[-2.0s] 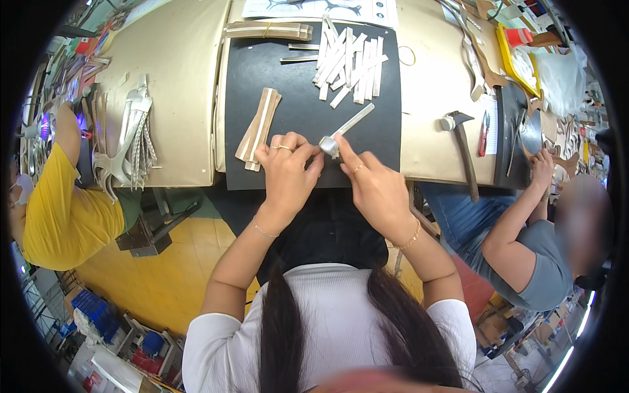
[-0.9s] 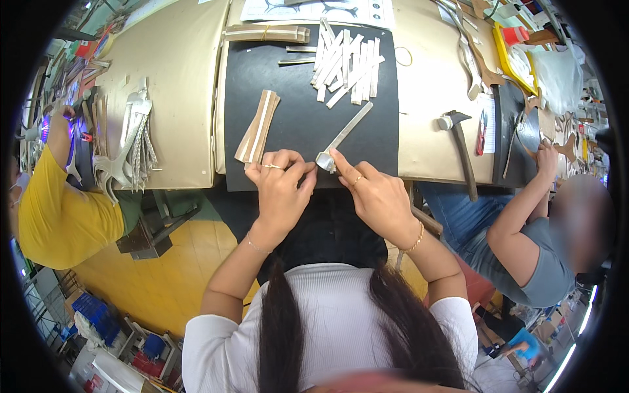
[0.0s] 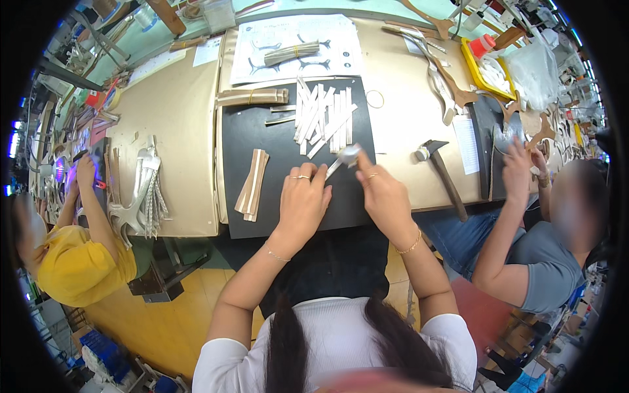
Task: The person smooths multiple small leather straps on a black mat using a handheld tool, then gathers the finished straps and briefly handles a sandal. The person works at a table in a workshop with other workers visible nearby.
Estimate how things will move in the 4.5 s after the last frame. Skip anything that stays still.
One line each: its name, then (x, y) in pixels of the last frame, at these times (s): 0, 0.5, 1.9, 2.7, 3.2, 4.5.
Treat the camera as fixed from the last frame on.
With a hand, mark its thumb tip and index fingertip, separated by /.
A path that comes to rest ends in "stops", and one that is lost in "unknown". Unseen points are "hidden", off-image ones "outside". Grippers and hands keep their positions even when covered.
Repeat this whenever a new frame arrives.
small hammer with tape-wrapped head: (351, 155) (368, 168) (352, 180) (275, 185) (316, 150) (339, 184)
folded white leather strap: (337, 164) (336, 135) (330, 143) stops
tan and white leather strap: (255, 186) (255, 186) (259, 222) (226, 237) (282, 215) (297, 202)
tan and white leather strap: (247, 187) (247, 187) (248, 170) (254, 178) stops
left hand: (326, 189)/(325, 169) (327, 151)/(327, 134) (259, 228)/(258, 222) (232, 239)/(228, 237) (306, 210)/(305, 209) (318, 196)/(323, 188)
right hand: (359, 174)/(358, 144) (374, 186)/(377, 164) (363, 195)/(360, 171) (290, 199)/(277, 173) (323, 175)/(319, 151) (350, 202)/(345, 174)

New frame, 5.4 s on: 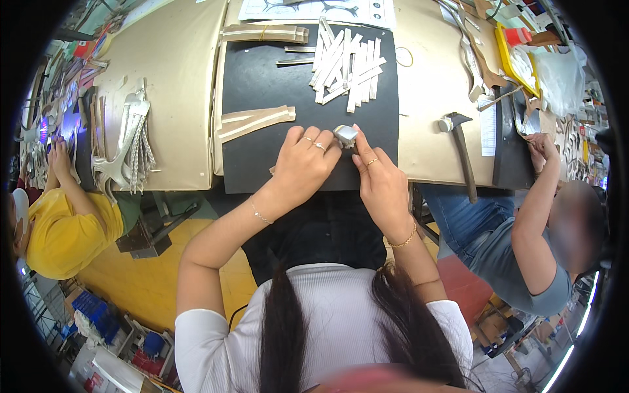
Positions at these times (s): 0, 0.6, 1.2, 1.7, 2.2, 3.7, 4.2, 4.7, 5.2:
tan and white leather strap: (307, 156) (309, 157) (308, 157) (309, 158) (312, 158) (315, 158) (321, 146) stops
left hand: (330, 154)/(333, 145) (333, 152)/(328, 145) (333, 147)/(331, 145) (333, 148)/(332, 145) (331, 148)/(328, 146) (325, 152)/(323, 151) (337, 141)/(334, 138) (332, 143)/(329, 142) (331, 144)/(328, 143)

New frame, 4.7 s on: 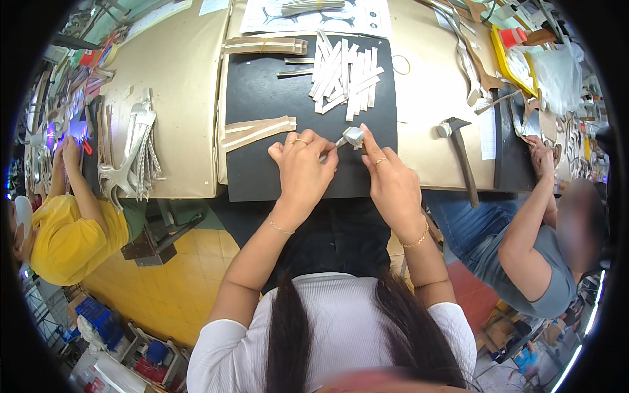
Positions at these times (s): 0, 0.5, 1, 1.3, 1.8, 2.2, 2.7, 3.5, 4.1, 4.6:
small hammer with tape-wrapped head: (354, 137) (353, 139) (357, 136) (354, 135) (342, 148) (337, 146) (335, 154) (327, 157) (337, 149) (342, 146)
tan and white leather strap: (322, 158) (322, 159) (319, 161) (319, 161) (315, 165) (315, 163) (320, 159) (320, 159) (321, 158) (335, 146)
left hand: (333, 151)/(330, 150) (332, 153)/(329, 152) (327, 155)/(323, 155) (327, 155)/(322, 156) (321, 161)/(317, 159) (320, 161)/(316, 161) (315, 168)/(312, 164) (310, 172)/(308, 171) (311, 171)/(307, 172) (325, 159)/(322, 160)
right hand: (364, 160)/(363, 127) (363, 163)/(361, 129) (360, 164)/(360, 129) (362, 162)/(360, 128) (354, 168)/(350, 138) (352, 168)/(346, 134) (349, 174)/(343, 142) (342, 178)/(332, 146) (344, 175)/(340, 139) (356, 168)/(349, 137)

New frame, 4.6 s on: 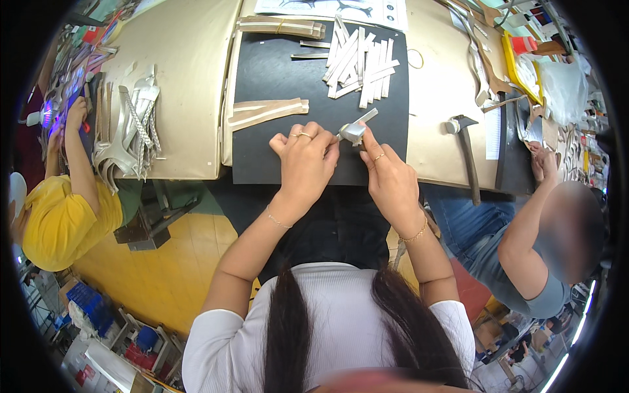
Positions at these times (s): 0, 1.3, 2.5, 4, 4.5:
small hammer with tape-wrapped head: (353, 134) (338, 143) (330, 150) (360, 121) (404, 135)
tan and white leather strap: (345, 134) (344, 131) (341, 133) (344, 128) (363, 75)
left hand: (333, 146)/(331, 146) (323, 153)/(319, 152) (316, 162)/(312, 160) (331, 148)/(329, 134) (338, 94)/(335, 83)
right hand: (365, 157)/(361, 124) (352, 163)/(347, 126) (346, 171)/(338, 135) (369, 142)/(371, 107) (410, 157)/(414, 130)

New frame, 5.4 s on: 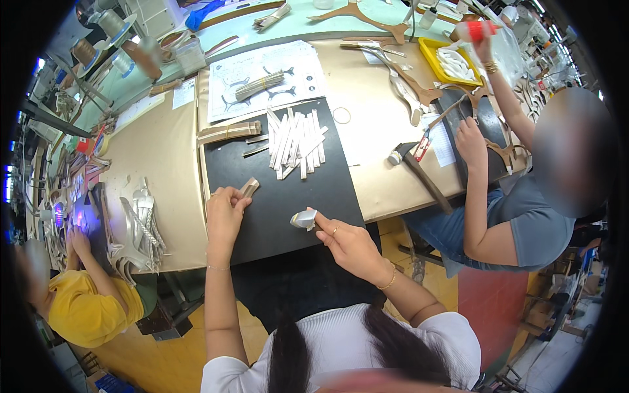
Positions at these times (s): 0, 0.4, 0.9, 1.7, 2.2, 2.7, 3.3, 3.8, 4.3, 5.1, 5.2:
small hammer with tape-wrapped head: (305, 219) (303, 217) (316, 211) (326, 196) (322, 191) (316, 191) (326, 193) stops
tan and white leather strap: (239, 196) (253, 238) (272, 228) (302, 205) (305, 202) (305, 202) (302, 205) (300, 205) (300, 205) (302, 200) (302, 199)
left hand: (249, 200)/(239, 196) (263, 234)/(252, 227) (282, 229)/(276, 223) (306, 207)/(310, 197) (305, 211)/(310, 197) (308, 211)/(310, 199) (312, 206)/(307, 204) stops
right hand: (319, 232)/(311, 205) (317, 232)/(309, 206) (329, 226)/(322, 200) (341, 211)/(332, 185) (337, 207)/(328, 181) (333, 207)/(322, 183) (340, 211)/(331, 184) stops

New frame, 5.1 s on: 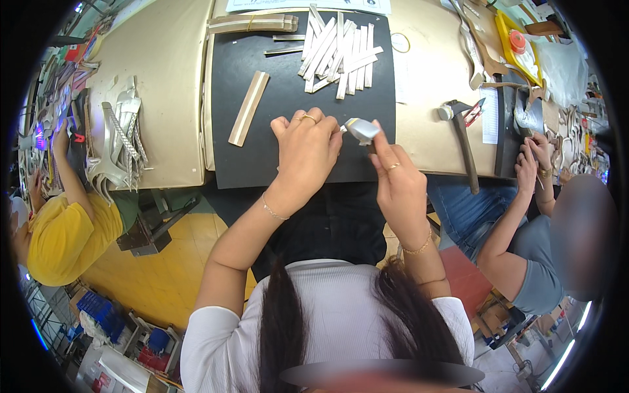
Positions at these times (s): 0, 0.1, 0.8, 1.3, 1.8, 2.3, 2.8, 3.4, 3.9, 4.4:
small hammer with tape-wrapped head: (362, 130) (357, 126) (352, 129) (354, 124) (366, 123) (350, 129) (344, 133) (360, 121) (365, 118) (344, 131)
tan and white leather strap: (337, 133) (337, 131) (321, 145) (324, 142) (328, 140) (322, 145) (321, 146) (330, 137) stops
left hand: (335, 135)/(333, 135) (335, 134)/(332, 134) (330, 140)/(327, 136) (330, 139)/(326, 139) (331, 139)/(328, 139) (328, 143)/(326, 140) (325, 143)/(321, 143) (336, 134)/(332, 134) (330, 138)/(327, 139) (329, 140)/(326, 138)
right hand: (373, 157)/(370, 121) (371, 154)/(367, 118) (365, 154)/(363, 121) (369, 155)/(365, 118) (372, 153)/(372, 115) (364, 154)/(360, 122) (361, 160)/(356, 125) (368, 148)/(368, 113) (371, 148)/(372, 112) (362, 156)/(358, 120)

